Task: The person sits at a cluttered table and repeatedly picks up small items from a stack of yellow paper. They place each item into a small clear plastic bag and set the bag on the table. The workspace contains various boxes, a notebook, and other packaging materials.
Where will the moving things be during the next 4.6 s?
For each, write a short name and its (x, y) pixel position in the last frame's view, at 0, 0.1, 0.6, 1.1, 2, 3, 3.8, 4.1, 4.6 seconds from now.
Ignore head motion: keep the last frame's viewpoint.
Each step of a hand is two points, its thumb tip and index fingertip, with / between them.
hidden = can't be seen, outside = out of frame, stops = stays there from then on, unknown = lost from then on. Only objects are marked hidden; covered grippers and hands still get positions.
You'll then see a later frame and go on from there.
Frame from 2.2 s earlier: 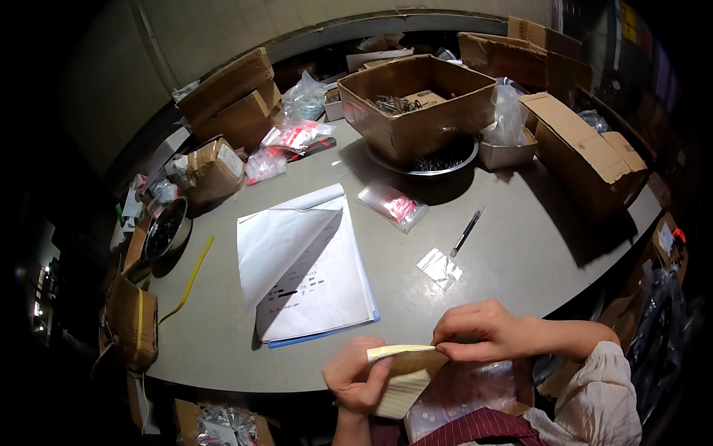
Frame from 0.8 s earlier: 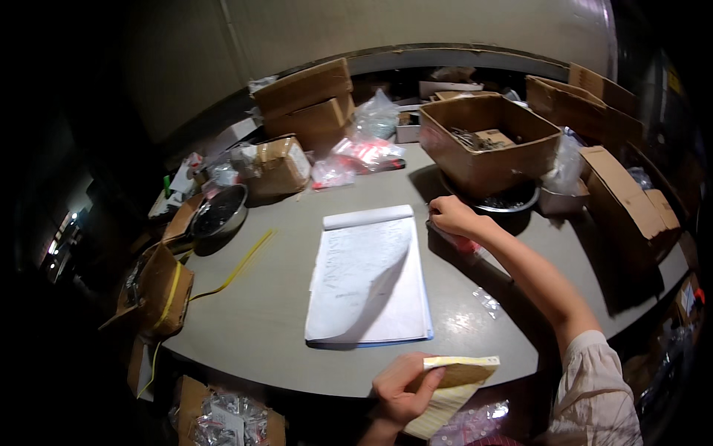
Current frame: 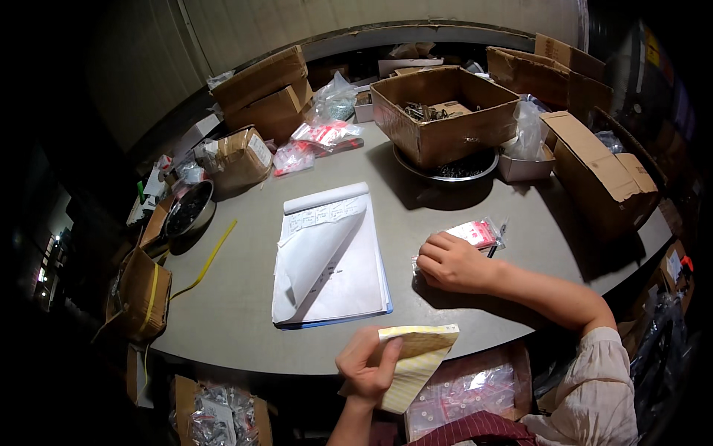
yellow sticker sheet: (416, 362) (415, 363) (412, 364) (413, 364) (415, 358) (411, 376) (416, 365) (372, 363) (384, 356)
small clear plastic bags: (419, 265) (418, 266) (445, 279) (445, 279) (445, 279) (445, 279) (440, 281) (434, 299) (429, 310)
single small clear plastic bag: hidden hidden (427, 190) (427, 190) (424, 182) (459, 324) (462, 330) hidden hidden
left hand: (395, 341)/(392, 334) (396, 341)/(393, 334) (394, 342)/(391, 336) (395, 341)/(392, 336) (396, 339)/(392, 332) (448, 350)/(440, 345) (398, 344)/(398, 317) (340, 346)/(344, 328) (351, 338)/(353, 321)
right hand: (430, 273)/(432, 267) (432, 277)/(435, 273) (457, 341)/(449, 326) (453, 340)/(448, 327) (426, 207)/(428, 202) (470, 307)/(471, 302) (462, 302)/(451, 279) (455, 354)/(439, 326) (459, 344)/(447, 330)

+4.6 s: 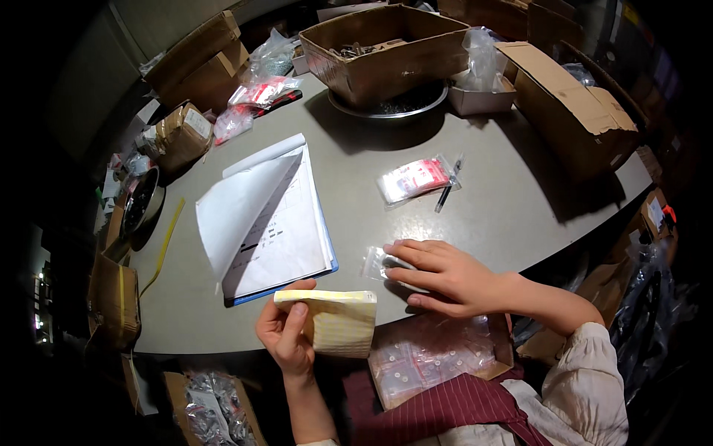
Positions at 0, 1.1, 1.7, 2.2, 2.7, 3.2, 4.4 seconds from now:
yellow sticker sheet: (336, 321) (365, 324) (375, 316) (398, 313) (401, 298) (401, 301) (410, 300)
pack of red-striped zip bags: (416, 178) (395, 220) (413, 229) (407, 219) (402, 199) (406, 201) (413, 203)
small clear plastic bags: (379, 264) (445, 249) stops
left hand: (298, 306)/(299, 287) (335, 243)/(362, 256) (411, 229)/(417, 235) (404, 217)/(404, 230) (410, 214)/(388, 193) (407, 224)/(388, 188) (413, 229)/(400, 188)
right hand: (418, 300)/(402, 285) (427, 207)/(431, 211) (415, 241)/(425, 242) (431, 213)/(423, 207) (419, 197)/(415, 193) (431, 202)/(411, 191) (428, 206)/(411, 197)

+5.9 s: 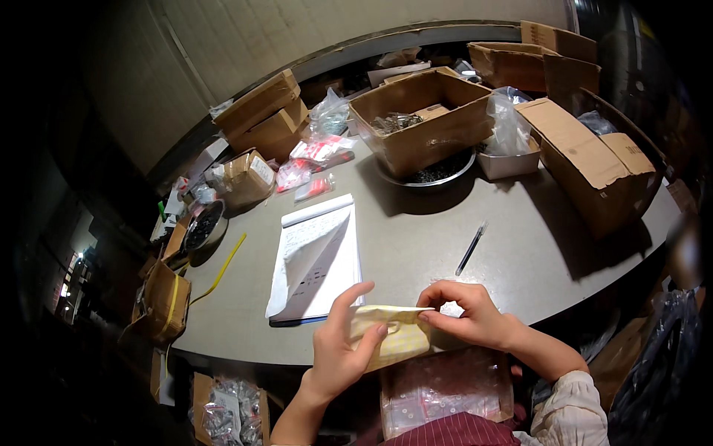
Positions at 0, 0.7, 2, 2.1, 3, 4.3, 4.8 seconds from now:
yellow sticker sheet: (392, 333) (396, 352) (376, 359) (375, 359) (332, 370) (544, 241) (545, 241)
small clear plastic bags: (450, 306) (450, 306) (426, 300) (427, 303) hidden hidden hidden
shallow cardboard box of bagged parts: (447, 390) (447, 390) (447, 390) (447, 390) (447, 390) (449, 390) (386, 408)
left hand: (383, 328)/(366, 287) (375, 347)/(373, 324) (359, 358)/(346, 338) (356, 359)/(342, 338) (299, 365)/(280, 339) (397, 398)/(381, 384) (327, 413)/(321, 405)
right hand: (425, 316)/(423, 307) (427, 331)/(423, 327) (449, 295)/(447, 289) (451, 299)/(446, 292) (481, 381)/(469, 374) (565, 228)/(573, 213) (568, 229)/(569, 217)

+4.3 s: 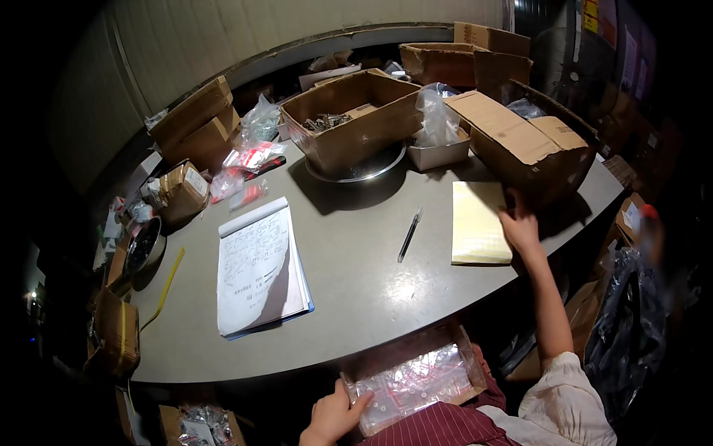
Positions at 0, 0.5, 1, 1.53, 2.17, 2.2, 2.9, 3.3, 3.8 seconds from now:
yellow sticker sheet: (480, 223) (481, 223) (480, 218) (514, 223) (510, 260) (489, 254) (273, 251) (302, 250) (296, 257)
shallow cardboard box of bagged parts: (413, 377) (356, 403) (198, 404) (171, 308) (150, 278) stops
left hand: (364, 395)/(344, 384) (298, 423)/(290, 417) outside (149, 342)/(156, 349) (298, 351)/(304, 320) (297, 345)/(305, 316) (280, 286)/(287, 271) (305, 284)/(312, 255) (302, 289)/(308, 261)
right hand: (500, 208)/(507, 193) (503, 209)/(503, 198) (503, 202)/(499, 195) (540, 219)/(540, 205) (538, 269)/(534, 262) (531, 263)/(528, 255) (298, 284)/(288, 275) (389, 142)/(411, 148) (379, 149)/(379, 160)

